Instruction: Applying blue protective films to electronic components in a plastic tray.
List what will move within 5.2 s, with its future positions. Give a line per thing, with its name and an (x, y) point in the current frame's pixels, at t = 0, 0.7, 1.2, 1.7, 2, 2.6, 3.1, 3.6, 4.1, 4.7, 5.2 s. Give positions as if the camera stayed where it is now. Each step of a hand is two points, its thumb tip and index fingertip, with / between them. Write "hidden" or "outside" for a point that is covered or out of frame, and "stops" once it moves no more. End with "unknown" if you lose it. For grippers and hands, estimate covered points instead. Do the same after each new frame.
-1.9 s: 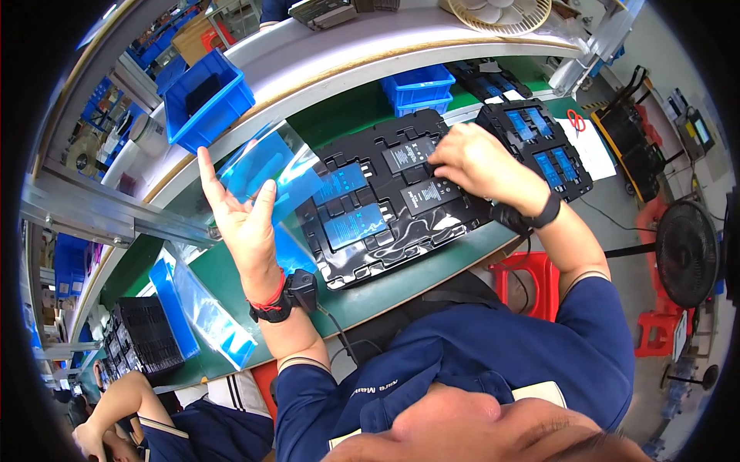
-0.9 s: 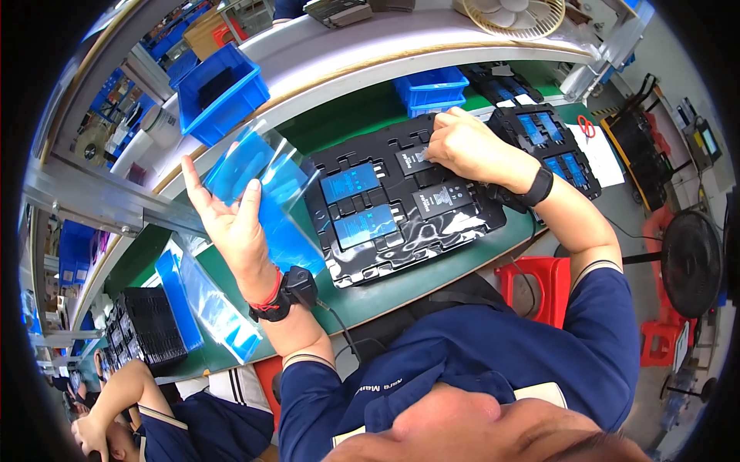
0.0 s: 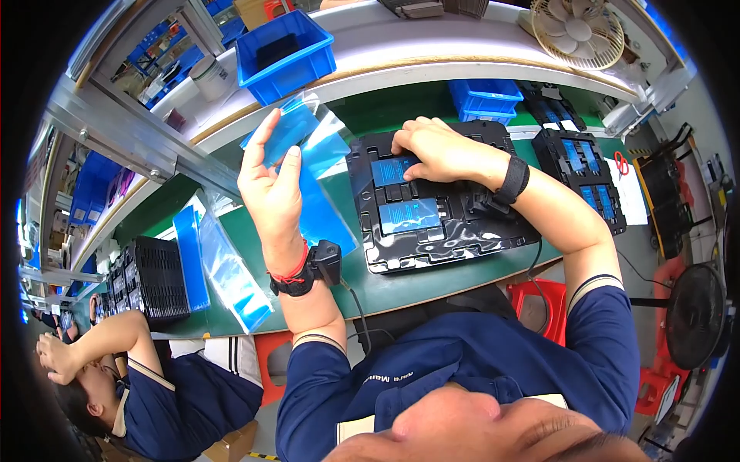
clear backing sheet with blue films: (301, 139) (310, 136) (322, 129) (323, 126) (336, 125) (326, 127) (336, 134) (340, 131) (334, 128) (246, 148) (248, 144)
black phone battery: (395, 171) (393, 137) (375, 139) (372, 143) (381, 144) (384, 141) (366, 154) (380, 154) (365, 178) (367, 189) (404, 172)
blue protective film: (395, 171) (393, 137) (374, 139) (371, 143) (382, 145) (396, 158) (403, 145) (465, 33) (365, 86) (327, 112) (345, 151)
left hand: (297, 149)/(274, 114) (334, 146)/(329, 130) (353, 140)/(344, 127) (351, 141)/(344, 139) (357, 144)/(351, 144) (343, 140)/(334, 134) (349, 160)/(341, 154) (354, 157)/(347, 151) (342, 151)/(337, 151) (249, 156)/(246, 155) (259, 147)/(253, 148)
right hand: (410, 178)/(403, 156) (403, 144)/(409, 131) (392, 144)/(400, 133) (389, 149)/(400, 139) (393, 147)/(398, 133) (405, 148)/(406, 141) (420, 143)/(416, 133) (419, 128)/(461, 45) (394, 176)/(386, 85) (383, 182)/(345, 107) (420, 168)/(362, 145)

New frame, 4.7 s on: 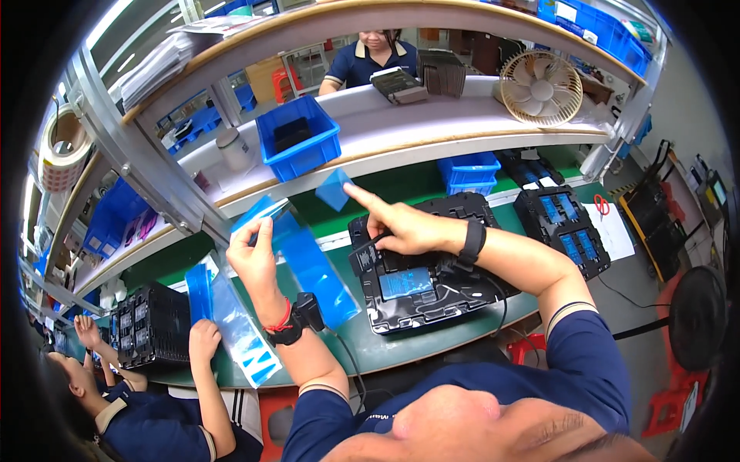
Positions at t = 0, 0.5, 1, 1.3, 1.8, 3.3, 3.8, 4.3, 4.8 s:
clear backing sheet with blue films: (264, 215) (267, 212) (273, 212) (276, 209) (312, 209) (339, 208) stops
black phone battery: (368, 256) (397, 242) stops
black phone battery: (406, 283) (406, 283) (406, 283) (406, 283) (400, 267) (359, 233) stops
blue protective film: (334, 189) (350, 223) (362, 205) (371, 241) (387, 190) (467, 210) (458, 225) (455, 229) (455, 231)
blue protective film: (406, 283) (406, 283) (406, 283) (406, 283) (400, 267) (359, 233) stops
left hand: (267, 222)/(263, 221) (276, 215)/(271, 215) (277, 214)/(274, 217) (281, 213)/(277, 214) (317, 218)/(315, 218) (336, 230)/(332, 225) unknown
right hand: (381, 250)/(349, 186) (412, 237)/(363, 218) (427, 246)/(376, 201) (430, 286)/(384, 231) (425, 263)/(406, 189) (475, 208)/(465, 184) (467, 216)/(464, 204) (464, 221)/(465, 212) (463, 223)/(466, 212)

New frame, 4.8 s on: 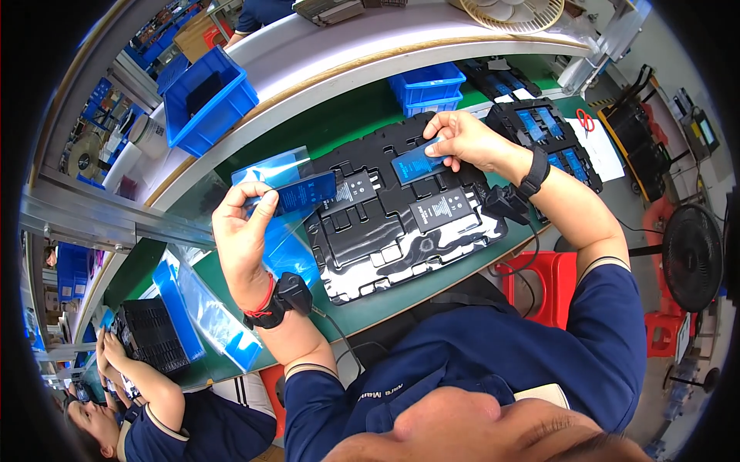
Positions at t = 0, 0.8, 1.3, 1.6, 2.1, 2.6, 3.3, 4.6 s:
clear backing sheet with blue films: (274, 171) (274, 171) (274, 171) (292, 166) (266, 157) (286, 162) stops
black phone battery: (306, 193) (307, 192) (307, 192) (326, 190) (329, 175) (340, 189) (342, 190) hidden
blue protective film: (306, 193) (307, 192) (307, 192) (325, 191) (327, 177) (338, 191) (340, 191) (363, 216)
right hand: (427, 152)/(428, 138) (426, 157)/(427, 142) (439, 139)/(440, 110) (381, 170)/(382, 143) (353, 174)/(351, 164) (359, 184)/(356, 174) (358, 182)/(355, 170) (371, 189)/(362, 188)

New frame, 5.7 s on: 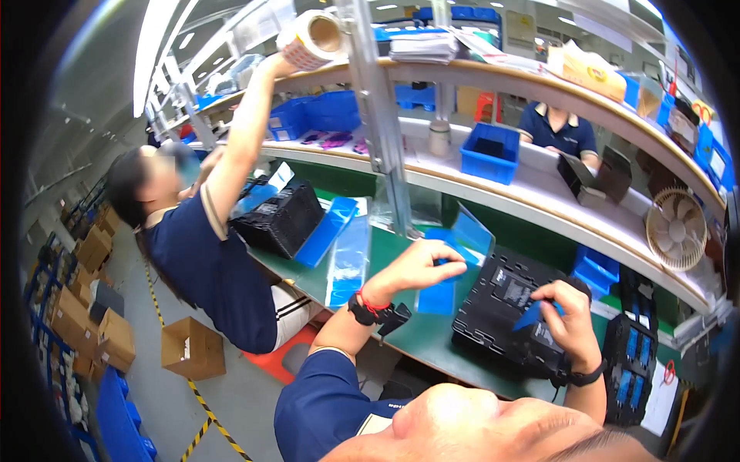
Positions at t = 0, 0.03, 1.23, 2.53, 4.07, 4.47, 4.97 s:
clear backing sheet with blue films: (471, 234) (476, 238) (468, 260) (470, 193) (473, 194) (494, 231) (513, 254)
blue protective film: (531, 315) (527, 318) (548, 300) (501, 307) stops
blue protective film: hidden hidden hidden hidden hidden (493, 250) (514, 246)
left hand: (459, 271)/(460, 264) (464, 273)/(465, 267) (463, 274)/(460, 258) (483, 212)/(476, 194) (484, 214)/(479, 197) (487, 231)/(496, 216) (505, 262)/(515, 238)
right hand: (544, 307)/(540, 299) (539, 307)/(536, 300) (552, 304)/(549, 303) (508, 304)/(510, 309) (499, 310)/(507, 307) (523, 272)/(537, 246) (525, 260)/(530, 245)

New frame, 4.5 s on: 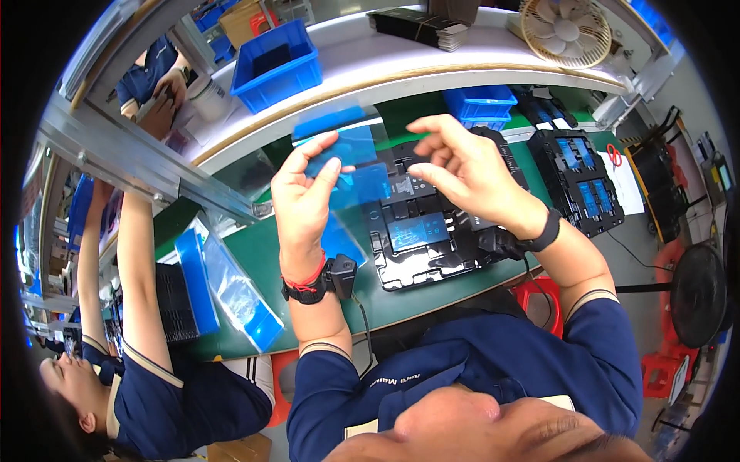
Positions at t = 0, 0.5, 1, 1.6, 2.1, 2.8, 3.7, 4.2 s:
clear backing sheet with blue films: (345, 154) (391, 166) (335, 195) (278, 180) (268, 163) (288, 158) (389, 180) (313, 188)
blue protective film: (362, 185) (385, 166) (375, 167) (405, 183) (403, 184) (397, 188) (401, 186) (404, 185)
blue protective film: hidden hidden hidden hidden hidden hidden (391, 209) (493, 212)
left hand: (336, 160)/(333, 133) (388, 183)/(379, 143) (292, 172)/(301, 156) (259, 171)/(255, 156) (267, 170)/(263, 155) (282, 174)/(269, 146) (383, 219)/(369, 204) (279, 186)/(273, 163)
right hand: (416, 175)/(414, 134) (412, 164)/(406, 142) (408, 172)/(413, 163) (412, 169)/(422, 172) (410, 170)/(419, 172) (409, 177)/(417, 161) (445, 216)/(453, 208) (508, 203)/(516, 209)

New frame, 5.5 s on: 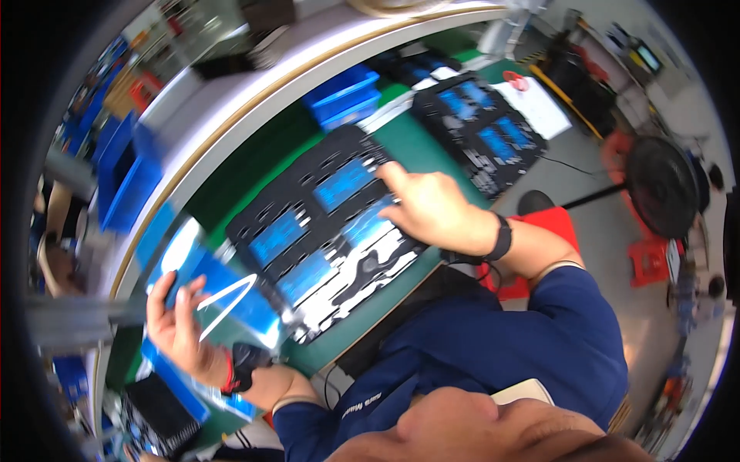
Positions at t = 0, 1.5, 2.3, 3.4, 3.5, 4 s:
clear backing sheet with blue films: (208, 277) (197, 280) (196, 276) (210, 263) (211, 269) (230, 280)
black plastic tray of batteries: (483, 125) (487, 101) (492, 100) (430, 142) (404, 155) (361, 223)
left hand: (179, 292)/(167, 272) (171, 288)/(162, 274) (177, 288)/(164, 272) (192, 277)/(184, 262) (188, 281)/(182, 267) (228, 289)/(226, 276)
right hand: (387, 209)/(390, 182) (528, 156)/(529, 132) (533, 153)/(534, 137) (478, 221)/(476, 220) (468, 239)/(467, 242) (463, 217)/(462, 184)

